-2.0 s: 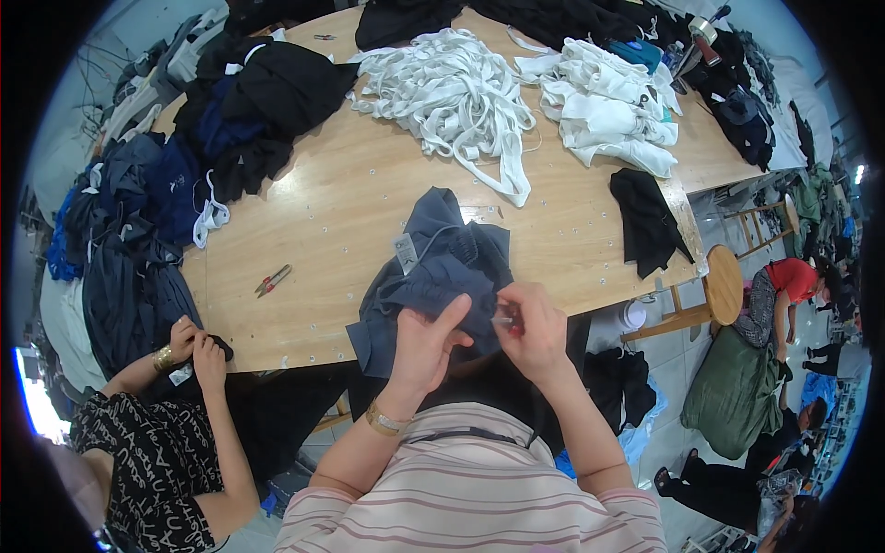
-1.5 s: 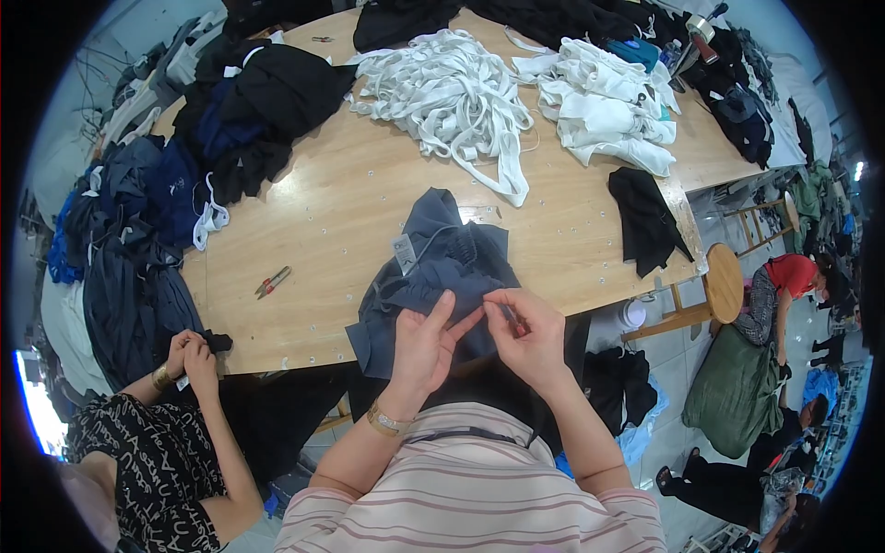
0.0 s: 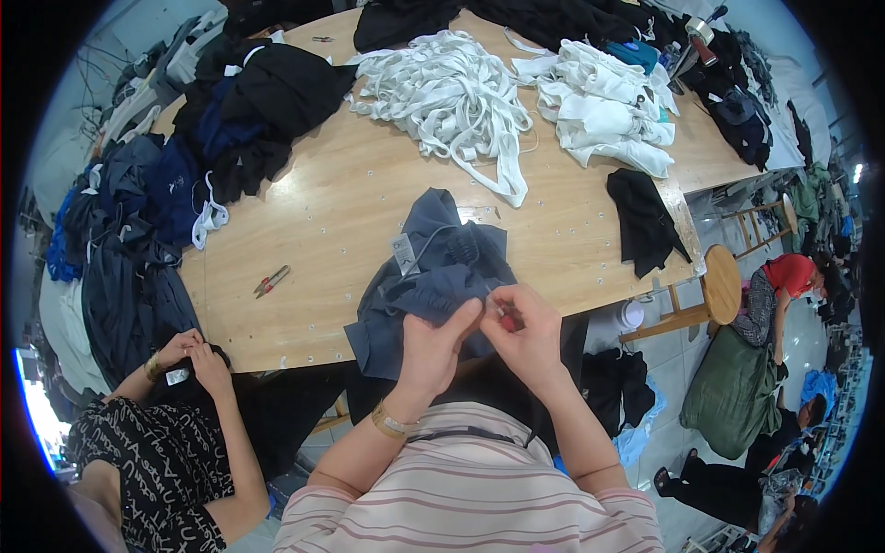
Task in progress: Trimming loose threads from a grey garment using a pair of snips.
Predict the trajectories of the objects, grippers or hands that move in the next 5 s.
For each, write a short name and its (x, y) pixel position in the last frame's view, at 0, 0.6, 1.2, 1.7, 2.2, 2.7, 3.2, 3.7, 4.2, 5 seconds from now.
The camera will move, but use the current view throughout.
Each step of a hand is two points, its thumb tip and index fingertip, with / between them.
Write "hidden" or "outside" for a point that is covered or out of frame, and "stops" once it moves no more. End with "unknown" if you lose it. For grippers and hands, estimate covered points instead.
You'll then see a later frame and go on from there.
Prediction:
grey garment: (434, 281) (435, 280) (435, 281) (434, 281) (435, 282) (437, 282) (444, 278) (479, 292) (490, 302) (491, 301)
red-handled thread snips: (503, 314) (493, 320) (511, 316) (520, 309) (543, 299) (531, 283) (506, 330) (588, 295) (633, 271) (615, 257)
left hand: (466, 302)/(466, 285) (464, 301)/(459, 292) (461, 296)/(461, 282) (461, 294)/(465, 282) (444, 285)/(459, 282) (448, 287)/(464, 286) (429, 275)/(457, 279) (484, 301)/(478, 265) (442, 265)/(447, 277) (451, 260)/(427, 277)
right hand: (486, 312)/(494, 299) (485, 316)/(490, 304) (491, 309)/(495, 302) (494, 309)/(500, 299) (518, 292)/(517, 297) (507, 279)/(509, 276) (493, 323)/(500, 288) (558, 271)/(550, 285) (599, 256)/(597, 273) (580, 246)/(582, 261)

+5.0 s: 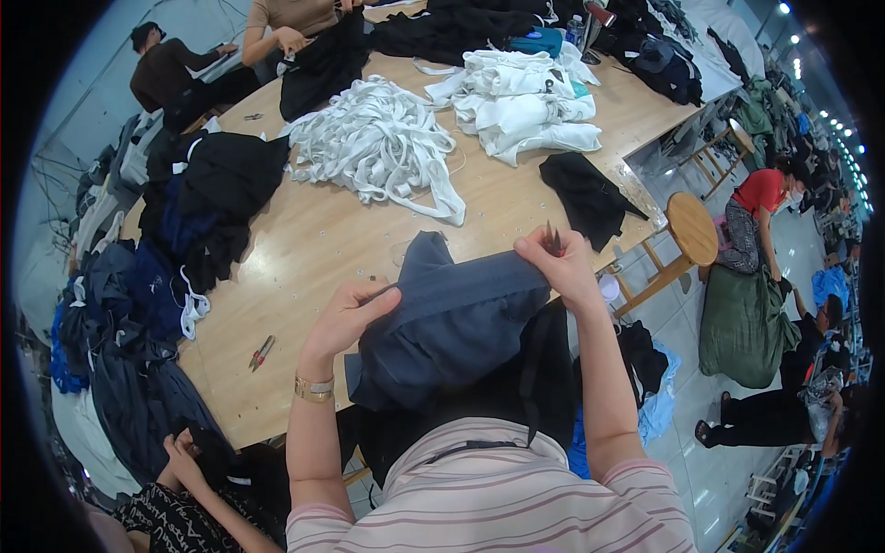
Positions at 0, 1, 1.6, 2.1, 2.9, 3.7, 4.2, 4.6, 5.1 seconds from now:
red-handled thread snips: (552, 241) (564, 233) (537, 241) (476, 270) (485, 325) (481, 330) (485, 327) stops
left hand: (398, 292)/(383, 313) (437, 317)/(439, 305) (432, 286)/(429, 274) (448, 283)/(457, 264) (445, 301)/(451, 295) (450, 305)/(453, 292) (452, 307)/(452, 295) stops
right hand: (514, 242)/(522, 256) (528, 227)/(533, 243) (500, 237)/(506, 253) (450, 269)/(444, 278) (492, 312)/(473, 289) (493, 322)/(475, 296) (494, 317)/(478, 295) stops

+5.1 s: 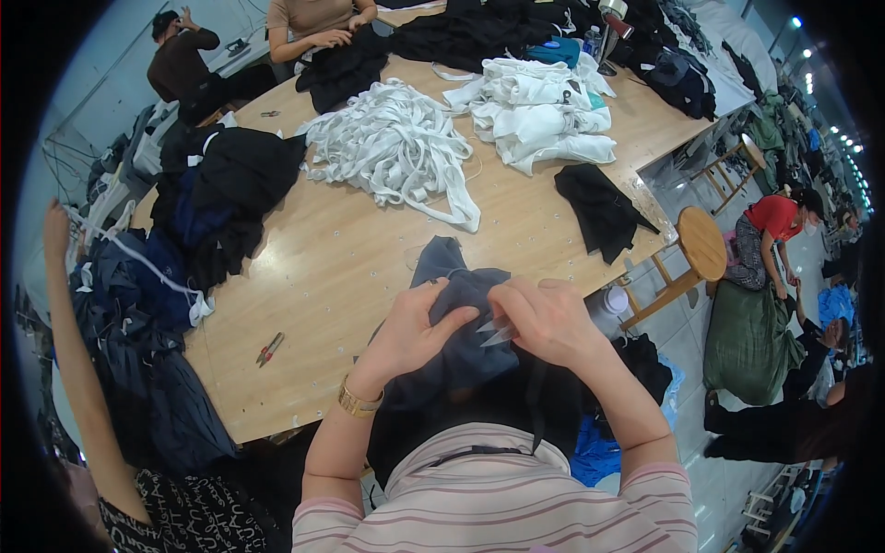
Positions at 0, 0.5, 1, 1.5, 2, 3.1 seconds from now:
grey garment: (454, 332) (455, 331) (449, 333) (447, 327) (445, 310) (336, 409)
red-handled thread snips: (498, 330) (530, 279) (492, 293) (504, 262) (505, 270) (542, 232)
left hand: (472, 316)/(464, 300) (463, 302)/(470, 291) (435, 269)/(453, 298) (434, 268)/(452, 291) (487, 330)/(413, 242) (200, 525)/(223, 532)
right hand: (510, 319)/(499, 301) (518, 265)/(525, 248) (454, 310)/(475, 268) (475, 266)/(472, 274) (457, 271)/(469, 269) (424, 205)/(430, 196)

